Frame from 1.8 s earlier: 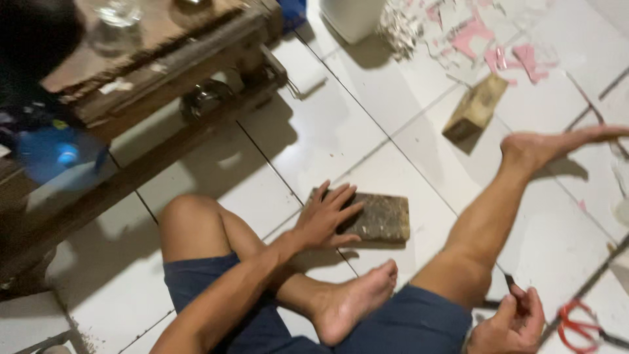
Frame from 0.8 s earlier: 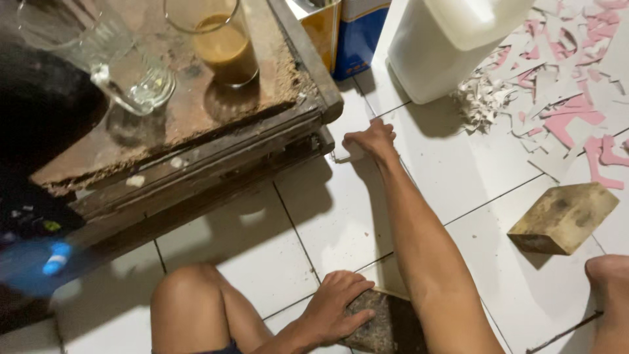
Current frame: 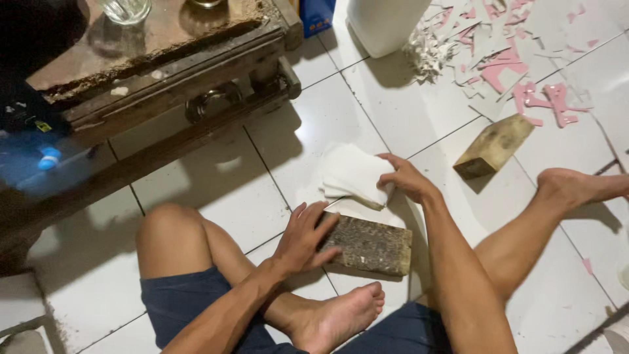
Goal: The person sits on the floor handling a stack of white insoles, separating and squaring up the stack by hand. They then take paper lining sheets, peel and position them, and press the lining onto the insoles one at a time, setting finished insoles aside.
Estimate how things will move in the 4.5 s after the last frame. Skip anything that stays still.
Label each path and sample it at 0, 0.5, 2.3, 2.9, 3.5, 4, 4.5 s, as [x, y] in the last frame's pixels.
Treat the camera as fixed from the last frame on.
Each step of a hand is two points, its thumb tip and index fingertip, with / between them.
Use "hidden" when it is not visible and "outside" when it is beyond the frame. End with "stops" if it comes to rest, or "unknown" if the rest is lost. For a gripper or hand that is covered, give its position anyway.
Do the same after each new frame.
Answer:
dark rectangular stone block: [364, 245] [365, 243] hidden [391, 302] stops
stack of beige insoles: hidden hidden hidden [311, 288] [320, 298] [317, 255] [357, 264]
white fabric tie strip: hidden hidden hidden [285, 270] [286, 281] [293, 258] [356, 254]
right hand: [381, 184]/[377, 159] [336, 216]/[336, 199] [259, 272]/[228, 232] [363, 287]/[360, 243] [372, 303]/[379, 259] [367, 260]/[370, 235] [396, 276]/[408, 260]

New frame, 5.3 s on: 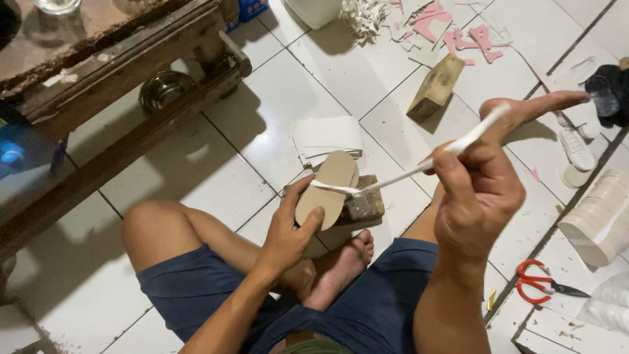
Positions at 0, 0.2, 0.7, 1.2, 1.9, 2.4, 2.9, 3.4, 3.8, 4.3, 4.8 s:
stack of beige insoles: [326, 192] [324, 189] [325, 191] [322, 191] [323, 191] [318, 198] [306, 224] [232, 184] [188, 150] [170, 153] [186, 158]
white fabric tie strip: [393, 180] [373, 176] [368, 226] [345, 186] [395, 209] [387, 220] [382, 229] [329, 239] [304, 230] [293, 224] [248, 174]
left hand: [321, 210]/[312, 177] [320, 208]/[309, 174] [319, 211]/[306, 173] [317, 210]/[307, 176] [312, 209]/[305, 177] [304, 210]/[306, 187] [287, 243]/[289, 211] [212, 210]/[216, 183] [172, 162]/[175, 148] [145, 166]/[152, 152] [166, 170]/[176, 154]
right hand: [439, 154]/[436, 160] [424, 171]/[425, 175] [435, 223]/[445, 214] [357, 182]/[361, 178] [350, 227]/[352, 207] [326, 258]/[335, 258] [334, 236]/[326, 231] [281, 205]/[281, 208] [231, 179]/[228, 183] [216, 178]/[220, 186] [236, 194]/[242, 194]

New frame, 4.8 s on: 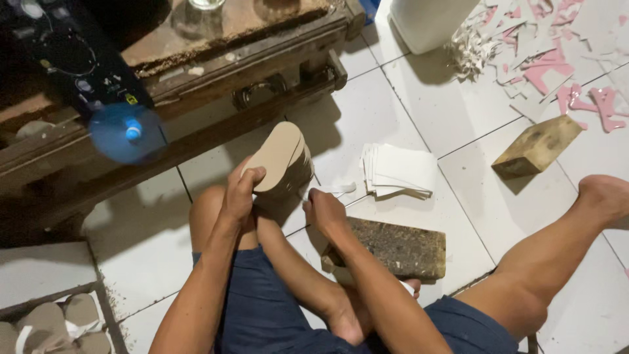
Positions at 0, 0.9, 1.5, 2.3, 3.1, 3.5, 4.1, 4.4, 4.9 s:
dark rectangular stone block: [391, 250] [391, 250] [391, 250] [391, 250] [373, 238] stops
white fabric tie strip: [329, 191] [369, 267] [355, 261] [292, 285] [153, 296] stops
left hand: [260, 170]/[270, 155] [258, 172]/[269, 157] [264, 173]/[264, 152] [267, 290]/[276, 280] [249, 249]/[243, 236] [346, 259]/[361, 219] [323, 205]/[322, 186] [291, 154]/[282, 133] [299, 163]/[280, 136]
right hand: [307, 204]/[312, 205] [305, 202]/[307, 196] [329, 283]/[328, 285] [355, 260]/[350, 246] [357, 266]/[375, 211] [356, 249]/[381, 210] [395, 196]/[404, 179] [404, 185]/[407, 173] [400, 182]/[406, 174]

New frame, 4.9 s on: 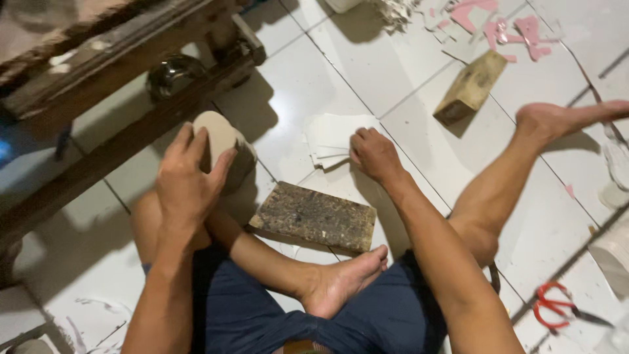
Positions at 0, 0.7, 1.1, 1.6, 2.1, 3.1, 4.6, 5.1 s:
single beige insole: [212, 140] [196, 160] [276, 220] [269, 232] [280, 242] [325, 216] hidden hidden
single printed lining sheet: hidden hidden [317, 135] [351, 125] [327, 216] [325, 213] [330, 268] [331, 254]
left hand: [232, 153]/[204, 129] [218, 172]/[181, 142] [287, 226]/[271, 202] [271, 212]/[275, 198] [283, 211]/[296, 201] [296, 215]/[293, 221] [310, 247]/[311, 245] [318, 265]/[321, 244]
right hand: [351, 151]/[356, 142] [325, 154]/[343, 127] [326, 157]/[330, 145] [365, 142]/[364, 133] [343, 222]/[342, 210] [352, 223]/[357, 214] [346, 248]/[344, 244] [345, 240]/[347, 235]

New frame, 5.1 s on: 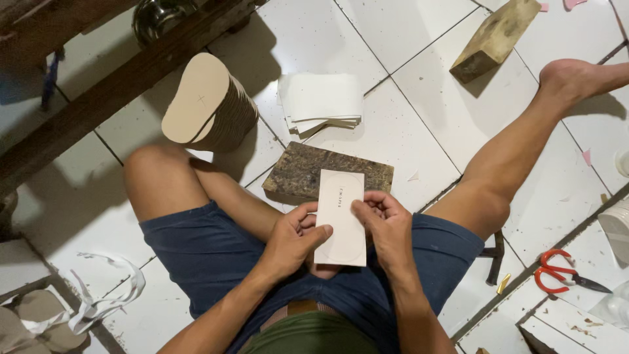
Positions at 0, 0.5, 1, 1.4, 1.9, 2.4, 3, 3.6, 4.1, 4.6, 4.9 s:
single beige insole: hidden hidden hidden hidden [340, 170] [344, 174] hidden hidden hidden [349, 213] [336, 191]
single printed lining sheet: [341, 217] [344, 220] [341, 235] [333, 206] [337, 206] [320, 220] [345, 171] [358, 179] [355, 181] [349, 210] [336, 188]
left hand: [328, 228]/[330, 208] [327, 232]/[329, 209] [316, 206]/[319, 197] [300, 180]/[300, 171] [327, 215]/[327, 196] [331, 220]/[330, 190] [315, 210]/[328, 180] [293, 212]/[306, 201] [312, 215]/[326, 191] [315, 220]/[322, 205] [312, 202]/[309, 176]
right hand: [357, 204]/[358, 199] [361, 210]/[364, 207] [354, 215]/[353, 218] [354, 216]/[357, 204] [341, 202]/[347, 185] [359, 210]/[364, 205] [343, 211]/[343, 204] [290, 197]/[290, 154] [417, 140]/[407, 123] [390, 205]/[390, 184] [370, 214]/[372, 200]

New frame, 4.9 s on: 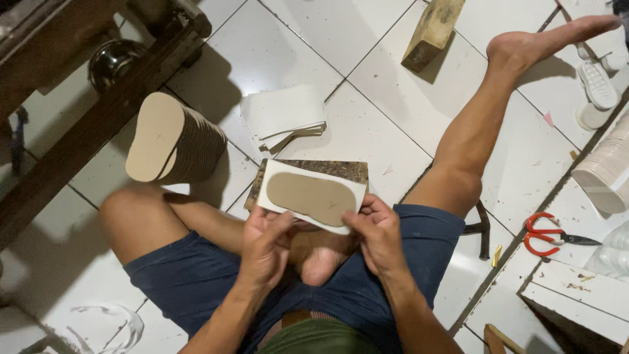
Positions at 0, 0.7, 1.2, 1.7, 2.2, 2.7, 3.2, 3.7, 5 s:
stack of beige insoles: [172, 140] [172, 140] [172, 140] [172, 140] [172, 140] [172, 140] [167, 142] [133, 222] [27, 291]
single beige insole: [312, 199] [310, 210] [316, 200] [325, 200] [441, 114] [371, 107] stops
single printed lining sheet: [312, 197] [309, 207] [314, 198] [324, 196] [442, 112] [370, 107] stops
left hand: [287, 214]/[281, 190] [305, 211]/[304, 184] [308, 218]/[310, 198] [316, 215]/[315, 190] [299, 189]/[300, 168] [148, 152]/[118, 136] [156, 160]/[155, 136] [119, 274]/[95, 228] [30, 289]/outside
right hand: [347, 215]/[348, 201] [343, 216]/[339, 216] [343, 217]/[343, 214] [341, 220]/[339, 209] [433, 146]/[434, 144] [319, 149]/[324, 131] [206, 114]/[205, 126] [184, 157]/[161, 162] [240, 194]/[236, 178]

